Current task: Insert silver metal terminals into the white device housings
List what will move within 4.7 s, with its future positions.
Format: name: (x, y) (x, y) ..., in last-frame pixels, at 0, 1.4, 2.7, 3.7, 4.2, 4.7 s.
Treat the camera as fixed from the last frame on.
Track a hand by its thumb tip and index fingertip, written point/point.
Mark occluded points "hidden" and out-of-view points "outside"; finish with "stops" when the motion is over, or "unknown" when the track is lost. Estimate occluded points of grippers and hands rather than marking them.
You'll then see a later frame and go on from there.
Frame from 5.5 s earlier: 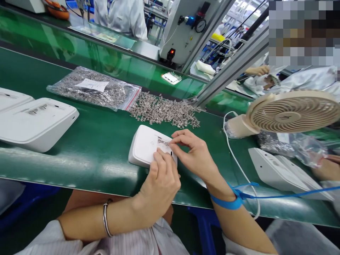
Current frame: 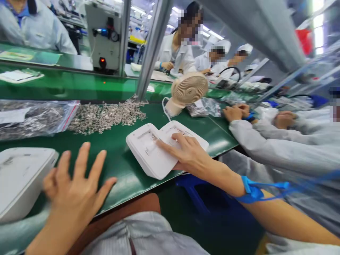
white device housing: (151, 150) (93, 180) (97, 180) (101, 179) (95, 175) (99, 175)
left hand: (109, 177)/(103, 151) (114, 192)/(104, 182) (128, 190)/(118, 175) (128, 181)/(119, 170) (124, 172)/(112, 164) (127, 175)/(113, 165)
right hand: (165, 163)/(157, 140) (116, 128)/(118, 130) (129, 110)/(127, 111) (118, 133)/(112, 135) (118, 135)/(113, 138) (115, 135)/(111, 138)

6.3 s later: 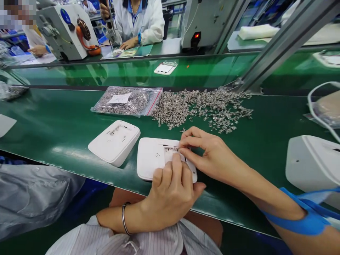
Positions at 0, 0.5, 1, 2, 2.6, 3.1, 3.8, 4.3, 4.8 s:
white device housing: (166, 160) (165, 160) (164, 160) (162, 160) (111, 143) (91, 136) stops
white device housing: (314, 169) (314, 169) (314, 169) (314, 169) (314, 169) (227, 179) (190, 172) (182, 168) (166, 169)
left hand: (202, 181)/(183, 161) (204, 185)/(183, 162) (204, 183)/(183, 159) (199, 179)/(183, 160) (135, 140)/(128, 138) (172, 183)/(177, 157) (178, 185)/(174, 161) (161, 179)/(169, 165) (191, 198)/(199, 171)
right hand: (182, 146)/(182, 155) (182, 146)/(180, 155) (185, 146)/(180, 154) (186, 149)/(181, 148) (282, 168)/(331, 169) (242, 205)/(260, 185) (216, 131)/(209, 130) (219, 130)/(213, 131) (218, 133)/(214, 135)

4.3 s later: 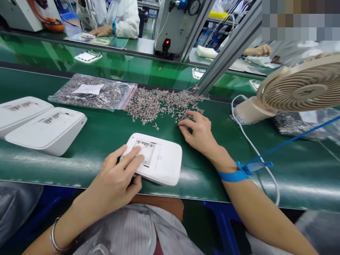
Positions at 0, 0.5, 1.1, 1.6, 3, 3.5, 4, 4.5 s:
white device housing: (152, 159) (139, 161) (140, 163) (138, 163) (136, 159) (24, 129) (14, 113) (14, 113)
silver metal terminal: hidden (177, 128) (154, 148) (154, 148) hidden hidden hidden hidden
left hand: (134, 172)/(142, 158) (160, 185)/(166, 160) (171, 177)/(163, 159) (171, 179)/(163, 157) (156, 171)/(154, 153) (71, 115)/(68, 120) (157, 123)/(153, 105) (156, 123)/(154, 107)
right hand: (181, 125)/(177, 127) (181, 127)/(178, 129) (158, 144)/(155, 148) (158, 146)/(155, 152) (161, 139)/(161, 140) (154, 127)/(155, 125) (168, 123)/(161, 123) (175, 112)/(169, 113)

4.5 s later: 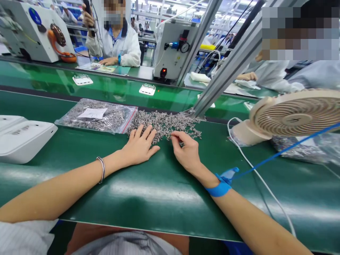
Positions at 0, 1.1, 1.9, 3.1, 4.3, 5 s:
left hand: (157, 146)/(154, 130) (159, 148)/(157, 131) (157, 152)/(157, 143) (159, 152)/(159, 156) (158, 153)/(158, 160) (156, 149)/(162, 136)
right hand: (174, 136)/(169, 137) (175, 132)/(175, 123) (171, 145)/(170, 145) (163, 153)/(161, 157) (174, 142)/(176, 144) (183, 139)/(179, 136)

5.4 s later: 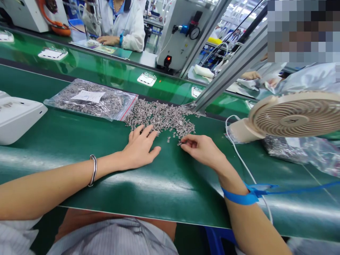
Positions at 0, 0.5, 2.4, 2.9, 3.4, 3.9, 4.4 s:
left hand: (157, 147)/(156, 133) (160, 153)/(161, 138) (161, 145)/(159, 143) (148, 136)/(150, 129) (158, 139)/(148, 121) (155, 133)/(140, 115) (162, 142)/(152, 121)
right hand: (183, 145)/(181, 145) (187, 133)/(186, 134) unknown

